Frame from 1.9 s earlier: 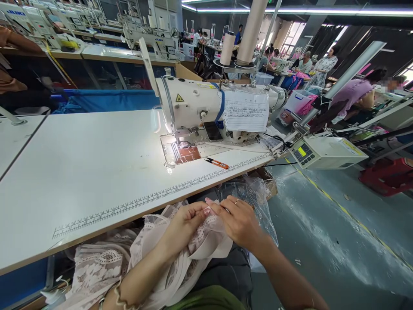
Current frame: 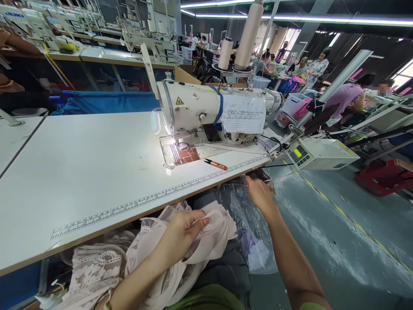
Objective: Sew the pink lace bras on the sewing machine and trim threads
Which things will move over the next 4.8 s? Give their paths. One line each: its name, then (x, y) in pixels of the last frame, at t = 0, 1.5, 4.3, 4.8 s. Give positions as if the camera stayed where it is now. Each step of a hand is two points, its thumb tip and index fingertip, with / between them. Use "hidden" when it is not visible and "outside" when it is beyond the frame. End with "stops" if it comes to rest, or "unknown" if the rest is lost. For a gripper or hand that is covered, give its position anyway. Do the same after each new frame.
pale pink lace bra: (192, 245) (182, 248) (180, 249) (185, 248)
small brass-colored thread snips: hidden hidden (319, 185) (237, 207)
left hand: (212, 215)/(199, 233) (199, 221)/(205, 225) (215, 234)/(209, 250) (213, 219)/(206, 235)
right hand: (241, 177)/(241, 184) (218, 208)/(201, 199) (348, 160)/(323, 175) (223, 205)/(226, 214)

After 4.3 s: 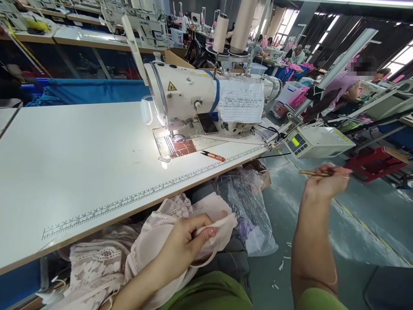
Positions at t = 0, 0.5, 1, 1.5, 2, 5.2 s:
pale pink lace bra: (181, 241) (186, 240) (187, 239) (186, 238) (186, 239) (175, 256)
small brass-colored thread snips: (316, 173) (236, 198) (238, 192) (239, 187) hidden (224, 184)
left hand: (215, 225)/(209, 241) (212, 211)/(206, 227) (215, 202)/(218, 212) stops
right hand: (345, 148)/(320, 163) (222, 196)/(226, 206) (221, 201)/(223, 203) (231, 189)/(230, 194) (219, 199)/(220, 208) (214, 191)/(217, 193)

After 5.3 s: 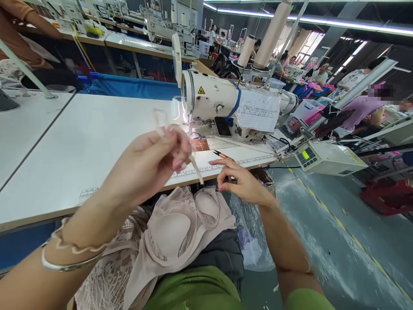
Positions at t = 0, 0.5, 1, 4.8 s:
small brass-colored thread snips: (231, 179) (228, 166) (224, 149) hidden
narrow pale pink fabric strip: (183, 151) (221, 174) (110, 123) hidden
left hand: (169, 119)/(177, 143) (232, 184)/(220, 194) (102, 107)/(74, 105) unknown
right hand: (217, 187)/(221, 190) (220, 152)/(228, 159) (222, 133)/(213, 148) (216, 127)/(218, 122)

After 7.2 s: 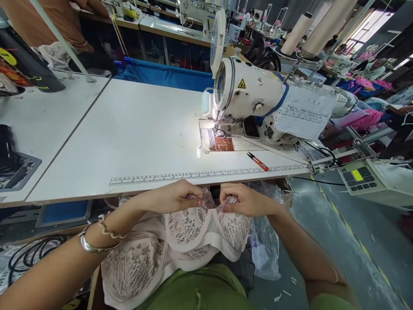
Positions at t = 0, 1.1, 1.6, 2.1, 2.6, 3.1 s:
pale pink lace bra: (205, 229) (204, 241) (202, 248) (194, 252) (195, 253) (191, 249)
left hand: (206, 206)/(195, 213) (211, 210)/(201, 222) (200, 250)/(199, 241) (192, 248)/(197, 246) (193, 250)/(196, 250) (185, 251)/(187, 249)
right hand: (218, 210)/(225, 208) (217, 224)/(216, 226) (217, 224)/(213, 231) (211, 238)/(207, 240) (210, 233)/(208, 238) (205, 220)/(212, 223)

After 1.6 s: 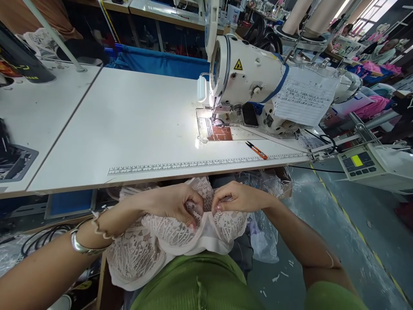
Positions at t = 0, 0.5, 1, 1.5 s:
pale pink lace bra: (200, 231) (194, 236) (194, 236) (190, 233)
left hand: (197, 232)/(198, 225) (191, 232)/(196, 230) (192, 233)/(195, 234) (184, 234)/(186, 233)
right hand: (214, 209)/(211, 216) (210, 222)/(206, 224) (209, 218)/(206, 223) (203, 207)/(211, 209)

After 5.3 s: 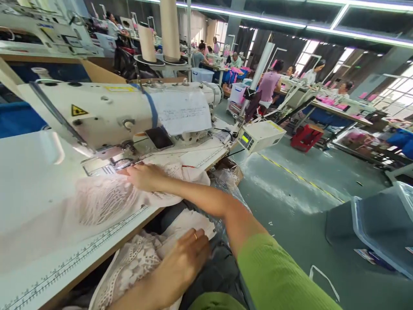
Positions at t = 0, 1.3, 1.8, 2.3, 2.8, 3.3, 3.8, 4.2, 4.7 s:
pale pink lace bra: (123, 194) (135, 202) (133, 199) (131, 199) (136, 199) stops
left hand: (212, 252)/(208, 261) (128, 197)/(119, 181) (130, 195)/(120, 179) (130, 194)/(120, 177) (133, 197)/(119, 178) (131, 198)/(120, 177) (129, 197)/(120, 177) (128, 195)/(118, 175) (126, 192)/(115, 174)
right hand: (134, 161)/(132, 175) (128, 173)/(129, 177) (124, 173)/(123, 175) (124, 176)/(114, 171) (122, 172)/(127, 177) (119, 174)/(119, 177) (120, 175)/(119, 175) (123, 175)/(119, 175) (124, 175)/(116, 173)

